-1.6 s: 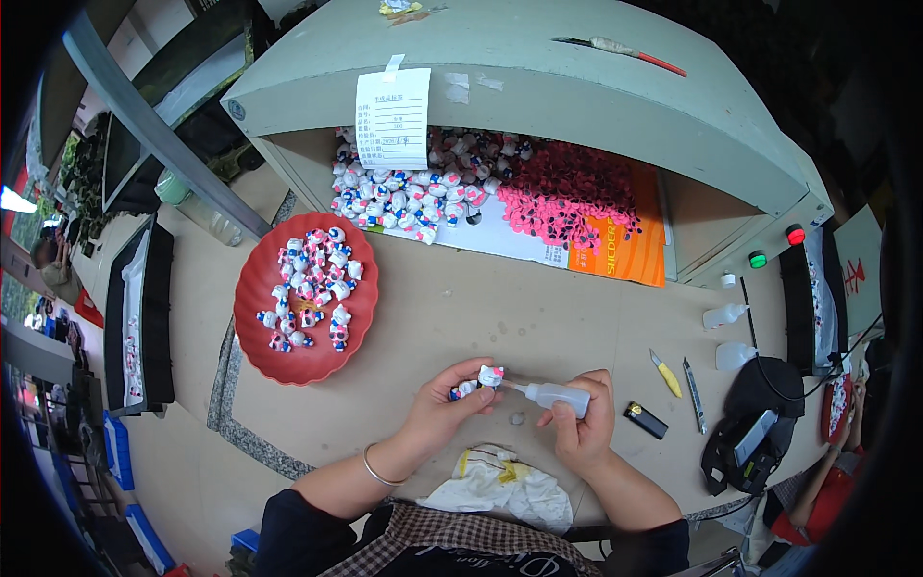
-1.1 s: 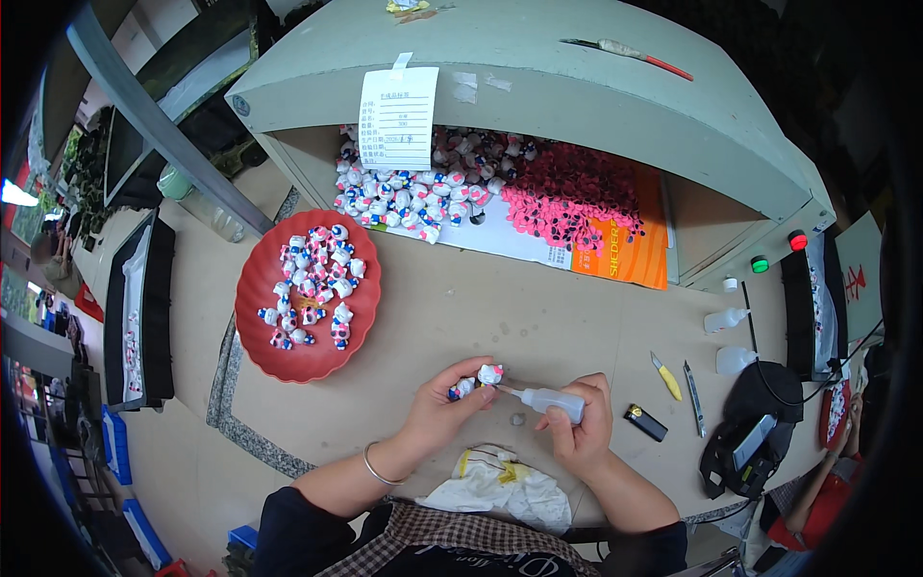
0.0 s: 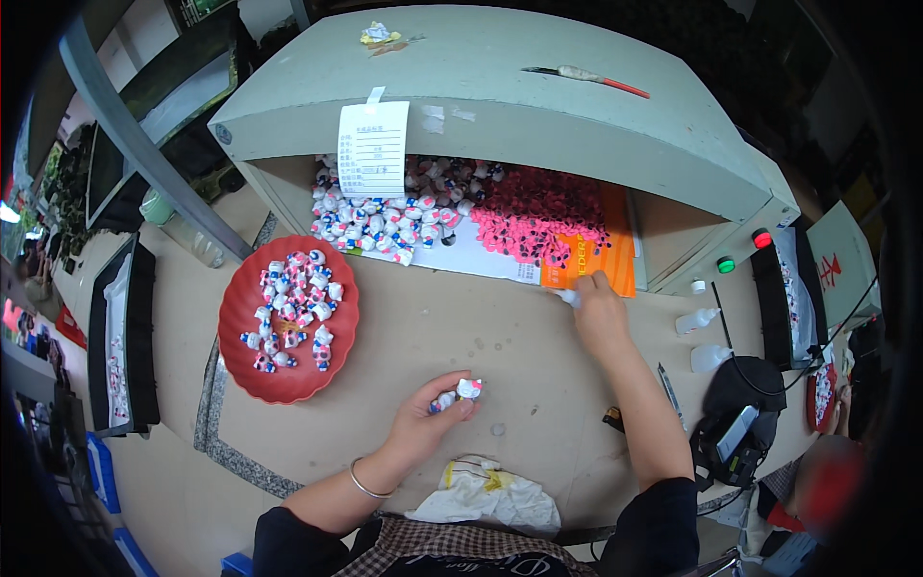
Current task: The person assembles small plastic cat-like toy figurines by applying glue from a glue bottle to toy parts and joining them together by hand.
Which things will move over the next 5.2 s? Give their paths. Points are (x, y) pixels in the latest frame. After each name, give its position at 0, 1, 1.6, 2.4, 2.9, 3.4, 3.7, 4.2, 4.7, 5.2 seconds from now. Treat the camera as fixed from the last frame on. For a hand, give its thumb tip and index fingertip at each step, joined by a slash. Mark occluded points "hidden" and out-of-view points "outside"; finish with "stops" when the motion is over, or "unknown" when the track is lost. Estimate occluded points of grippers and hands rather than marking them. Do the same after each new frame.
translucent glue bottle: (570, 297) (522, 401) (516, 409) (534, 390) (557, 407) (547, 407) (541, 408) stops
white cat figurine: (469, 388) (479, 400) (478, 397) (299, 377) stops
white cat figurine: (443, 401) (451, 408) (452, 407) (475, 397) stops
right hand: (580, 302)/(581, 289) (492, 404)/(496, 398) (485, 410)/(490, 396) (524, 401)/(524, 368) (548, 412)/(554, 393) (546, 413)/(550, 395) stops

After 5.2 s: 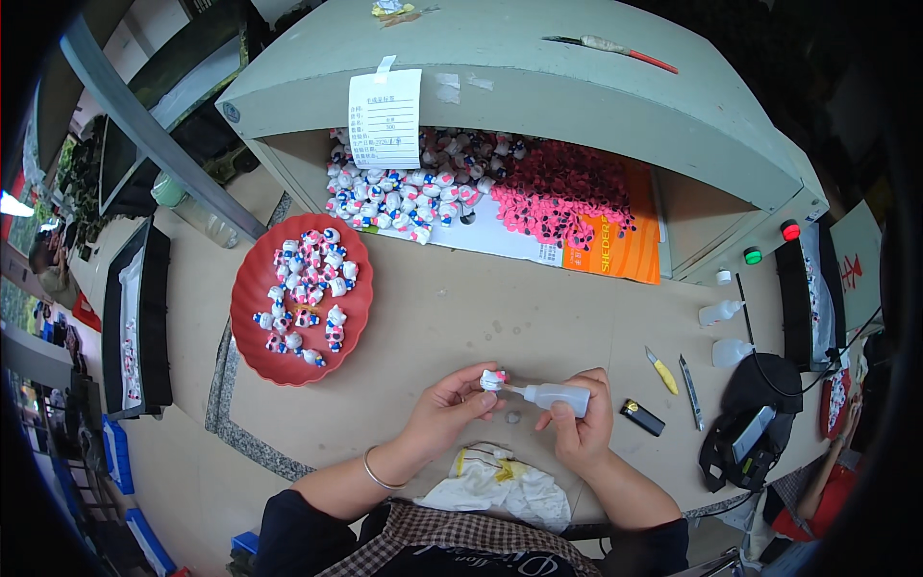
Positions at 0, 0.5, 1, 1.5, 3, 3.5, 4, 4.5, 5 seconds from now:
translucent glue bottle: (558, 398) (565, 400) (619, 297) (618, 262) (531, 396) (546, 378) (539, 379) (536, 376) (579, 360)
left hand: (488, 398)/(495, 365) (487, 395)/(489, 361) (488, 398)/(493, 366) (485, 397)/(490, 365) (485, 400)/(501, 375) (433, 329)/(422, 293) (466, 195)/(456, 156) (447, 162)/(443, 136) (519, 362)/(530, 333)
right hand: (557, 402)/(565, 386) (557, 403)/(568, 388) (600, 300)/(605, 291) (597, 271)/(603, 267) (505, 400)/(512, 385) (524, 380)/(531, 363) (519, 382)/(527, 362) (517, 383)/(524, 362) (554, 361)/(558, 346)

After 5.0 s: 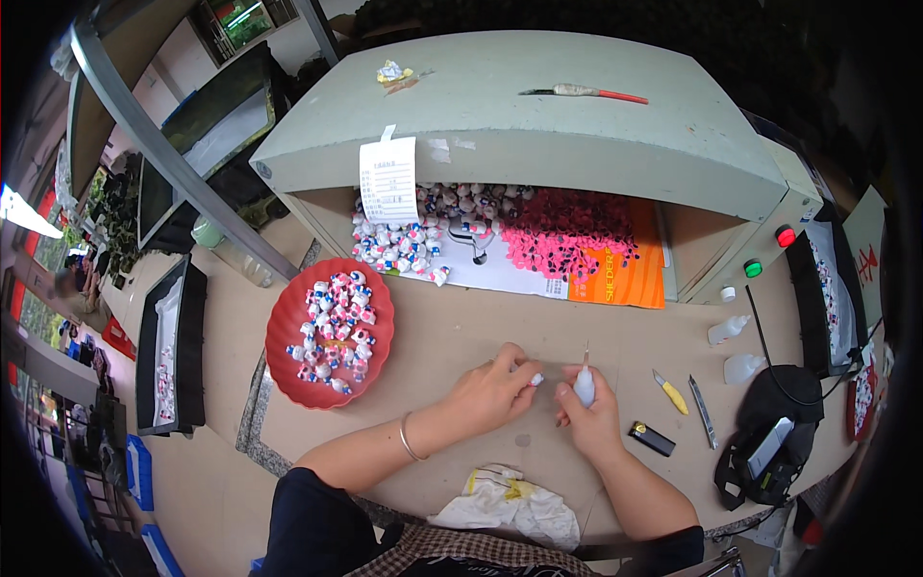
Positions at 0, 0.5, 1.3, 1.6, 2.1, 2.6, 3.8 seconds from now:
translucent glue bottle: (584, 385) (603, 375) (596, 389) (594, 413) (565, 418) stops
left hand: (527, 388)/(536, 361) (516, 405)/(513, 358) (486, 411)/(496, 382) (489, 418)/(501, 390) (485, 416)/(494, 385) unknown
right hand: (560, 386)/(564, 373) (590, 381)/(599, 350) (589, 394)/(594, 369) (590, 421)/(595, 403) (565, 422)/(569, 405) (560, 423)/(567, 408) (561, 426)/(570, 413)

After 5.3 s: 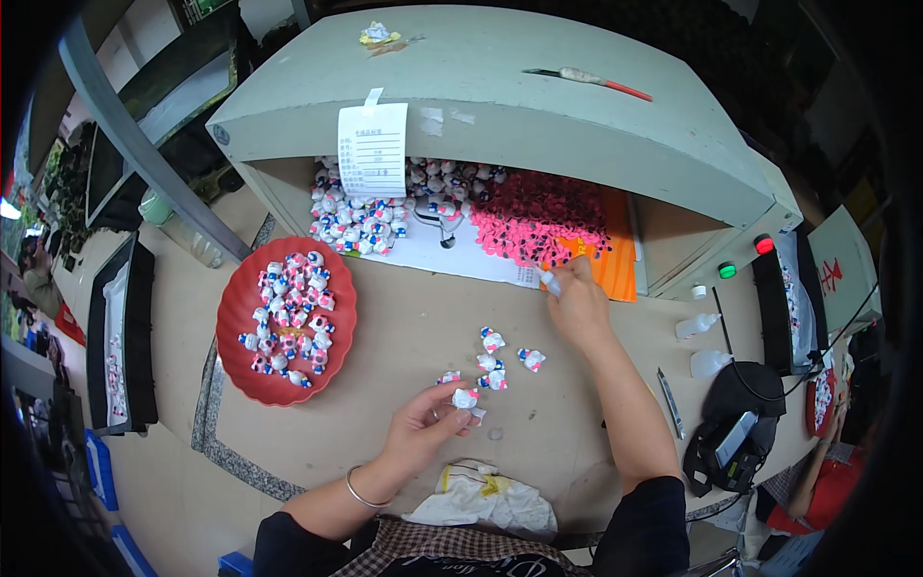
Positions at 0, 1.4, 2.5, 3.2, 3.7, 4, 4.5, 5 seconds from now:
translucent glue bottle: (551, 283) (523, 407) (566, 378) (519, 417) (528, 400) (565, 419) (546, 415) (543, 416)
white cat figurine: (464, 398) (481, 408) hidden hidden hidden hidden hidden hidden
white cat figurine: (477, 414) (477, 414) (477, 414) (489, 420) (491, 418) (475, 396) stops
white cat figurine: (450, 378) (450, 378) (450, 378) (476, 440) (469, 431) (455, 402) stops
white cat figurine: hidden (445, 395) (445, 395) (465, 440) (457, 445) (445, 434) stops
left hand: (463, 416)/(465, 383) (472, 421)/(485, 395) (452, 401)/(432, 354) (480, 388)/(498, 416) (473, 413)/(495, 401) (465, 407)/(476, 382) stops
right hand: (558, 293)/(556, 275) (490, 417)/(491, 407) (547, 385)/(551, 359) (504, 423)/(506, 380) (510, 414)/(523, 394) (558, 424)/(568, 402) (544, 419)/(551, 401) (539, 419)/(547, 403)

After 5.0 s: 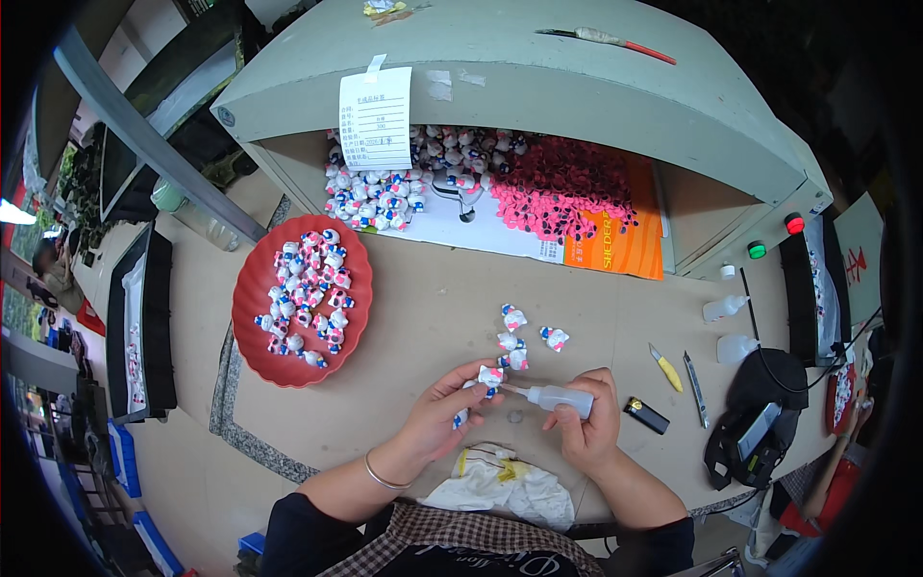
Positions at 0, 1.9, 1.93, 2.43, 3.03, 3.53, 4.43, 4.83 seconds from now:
translucent glue bottle: (562, 401) (583, 394) (586, 387) (601, 236) (637, 333) (561, 404) (548, 397) (541, 394)
small pink toy part: hidden hidden hidden hidden (610, 319) (511, 400) (513, 391) (510, 387)
left hand: (479, 387)/(489, 363) (485, 391)/(489, 362) (485, 392)/(488, 362) (481, 391)/(485, 361) (485, 397)/(491, 368) (494, 399)/(499, 368) (496, 396)/(505, 372) (491, 392)/(500, 367)
right hand: (558, 404)/(567, 387) (573, 398)/(585, 381) (581, 392)/(593, 375) (605, 240)/(603, 229) (604, 329)/(603, 313) (523, 404)/(526, 396) (513, 399)/(517, 384) (511, 397)/(515, 380)

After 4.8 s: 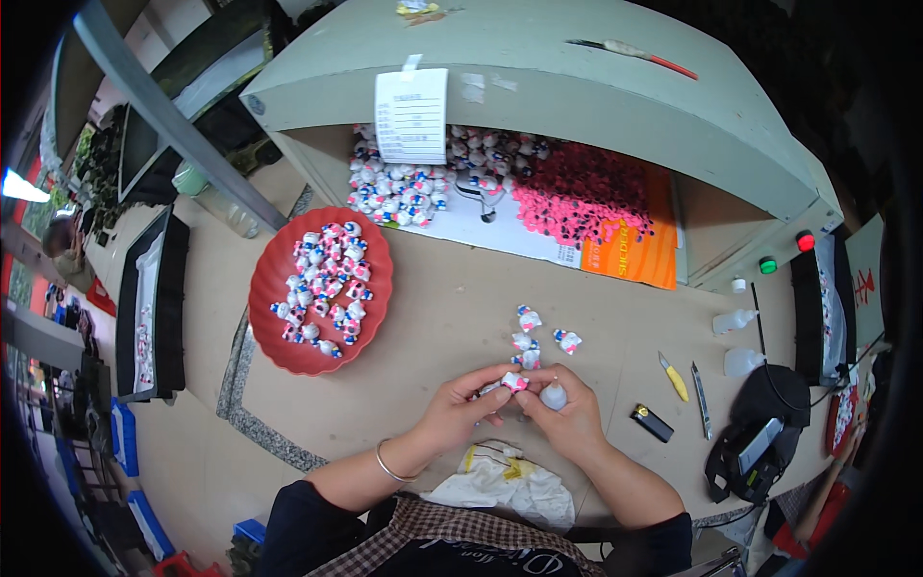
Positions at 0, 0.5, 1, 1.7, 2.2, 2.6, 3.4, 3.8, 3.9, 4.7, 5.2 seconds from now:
translucent glue bottle: (552, 395) (588, 368) (565, 387) (577, 400) (577, 401) (576, 401) (575, 402) (575, 403) (572, 402) (619, 356) (579, 240)
white cat figurine: (489, 388) (451, 354) (506, 381) (505, 375) (504, 374) (503, 375) (503, 373) (506, 375) (508, 376) (500, 375) (498, 372)
white cat figurine: hidden (443, 389) (476, 422) (472, 415) (471, 414) (470, 415) (471, 416) (474, 421) (476, 422) (470, 418) (468, 416)
left hand: (503, 390)/(514, 366) (447, 347)/(464, 331) (498, 388)/(509, 358) (494, 385)/(507, 358) (493, 384)/(505, 358) (493, 386)/(505, 360) (494, 387)/(501, 359) (498, 391)/(506, 362) (500, 391)/(507, 361) (496, 391)/(499, 362) (491, 386)/(496, 357)
right hand: (522, 397)/(528, 380) (570, 376)/(580, 341) (547, 399)/(558, 360) (577, 406)/(583, 389) (573, 406)/(582, 388) (571, 406)/(581, 388) (568, 408)/(580, 394) (571, 407)/(581, 393) (569, 407)/(579, 393) (605, 362)/(619, 348) (582, 254)/(591, 242)

